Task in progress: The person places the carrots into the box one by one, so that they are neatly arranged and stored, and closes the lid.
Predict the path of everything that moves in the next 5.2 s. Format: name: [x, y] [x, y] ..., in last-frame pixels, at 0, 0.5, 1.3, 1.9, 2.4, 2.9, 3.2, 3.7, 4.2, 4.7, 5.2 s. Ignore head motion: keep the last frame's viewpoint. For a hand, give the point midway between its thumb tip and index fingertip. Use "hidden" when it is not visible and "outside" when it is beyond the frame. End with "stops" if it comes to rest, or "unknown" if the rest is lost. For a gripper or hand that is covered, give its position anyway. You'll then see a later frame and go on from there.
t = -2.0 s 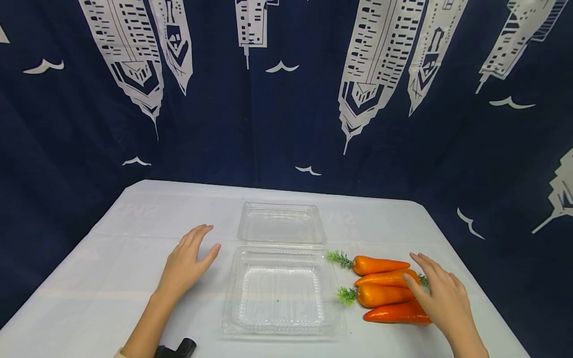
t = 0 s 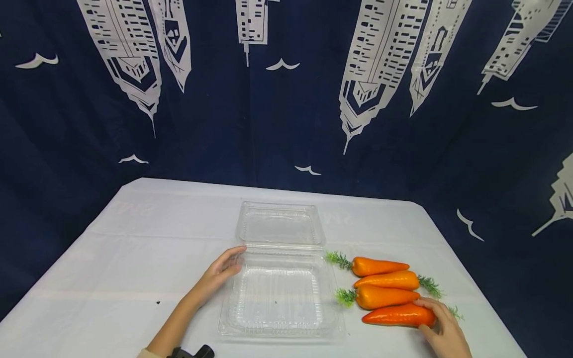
slender red-orange carrot: [402, 315] [400, 320] [395, 318] [393, 307] [369, 285] [327, 267] [306, 263] [286, 267] [277, 270] [274, 278] [274, 275]
right hand: [423, 314] [414, 319] [404, 318] [405, 307] [383, 287] [344, 271] [324, 265] [303, 267] [297, 270] [293, 275] [295, 274]

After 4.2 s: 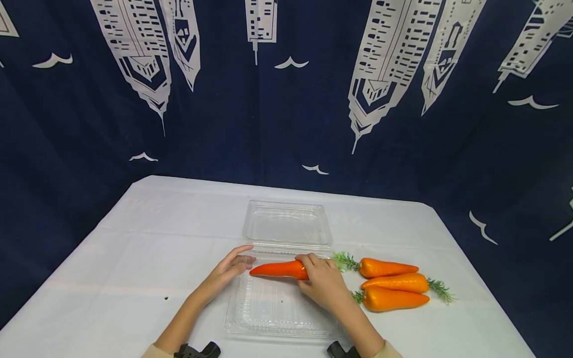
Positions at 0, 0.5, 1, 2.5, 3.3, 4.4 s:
plump orange carrot: [390, 299] [390, 299] [390, 299] [390, 299] [390, 299] [391, 312]
right hand: [304, 270] [300, 275] [301, 274] [334, 274] [380, 287] [382, 306]

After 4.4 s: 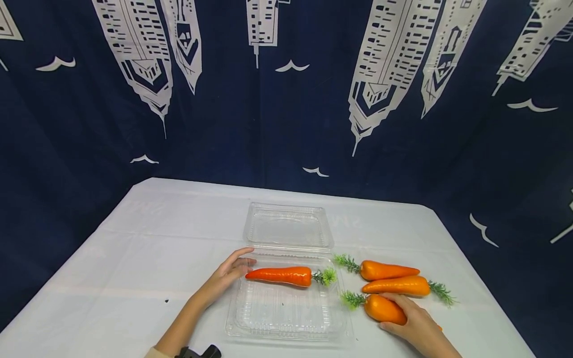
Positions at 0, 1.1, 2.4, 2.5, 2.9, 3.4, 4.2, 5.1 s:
plump orange carrot: [392, 312] [400, 313] [357, 275] [348, 274] [320, 280] [295, 284] [291, 284] [289, 291]
right hand: [383, 309] [396, 312] [350, 273] [342, 273] [315, 280] [292, 284] [288, 284] [288, 290]

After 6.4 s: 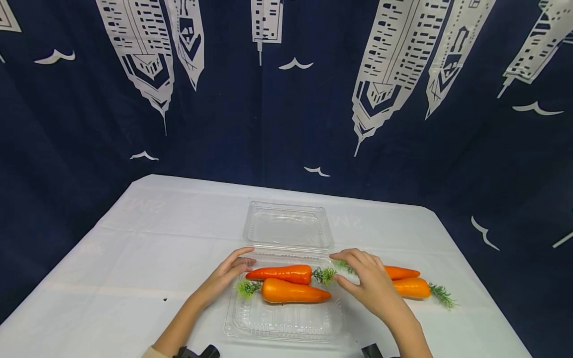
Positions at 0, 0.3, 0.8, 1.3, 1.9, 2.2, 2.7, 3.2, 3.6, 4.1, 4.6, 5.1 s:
long light-orange carrot: [405, 287] [405, 287] [405, 287] [405, 287] [398, 288] [396, 287] [398, 292] [395, 296] [389, 297] [388, 299] [388, 297] [379, 287]
right hand: [338, 268] [362, 263] [394, 263] [409, 269] [405, 283] [403, 285] [400, 291] [404, 298] [400, 301] [394, 302] [393, 299] [387, 290]

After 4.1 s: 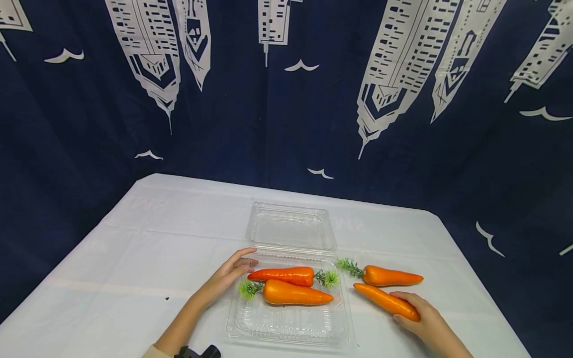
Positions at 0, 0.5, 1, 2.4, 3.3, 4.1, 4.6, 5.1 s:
long light-orange carrot: [391, 303] [391, 301] [383, 291] [307, 298] [281, 307] [282, 318] stops
right hand: [396, 306] [395, 304] [389, 294] [317, 298] [287, 307] [288, 304] [309, 284] [374, 254]

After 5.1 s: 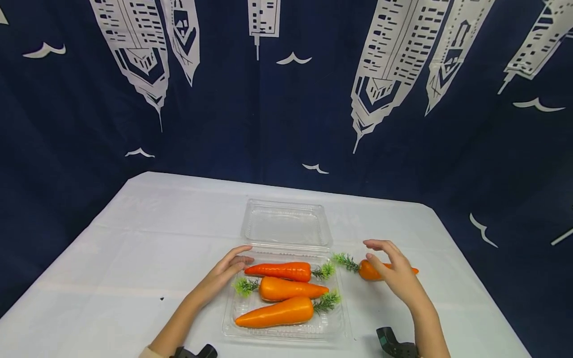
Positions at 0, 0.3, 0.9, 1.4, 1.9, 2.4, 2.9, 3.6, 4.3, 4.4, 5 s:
short orange carrot: [378, 271] [378, 271] [383, 273] [383, 267] [387, 259] [376, 254] [354, 258] [320, 280] [291, 309] [289, 312] [281, 315]
right hand: [370, 249] [383, 258] [380, 272] [384, 272] [387, 262] [375, 257] [354, 262] [323, 284] [299, 311] [295, 314] [281, 314]

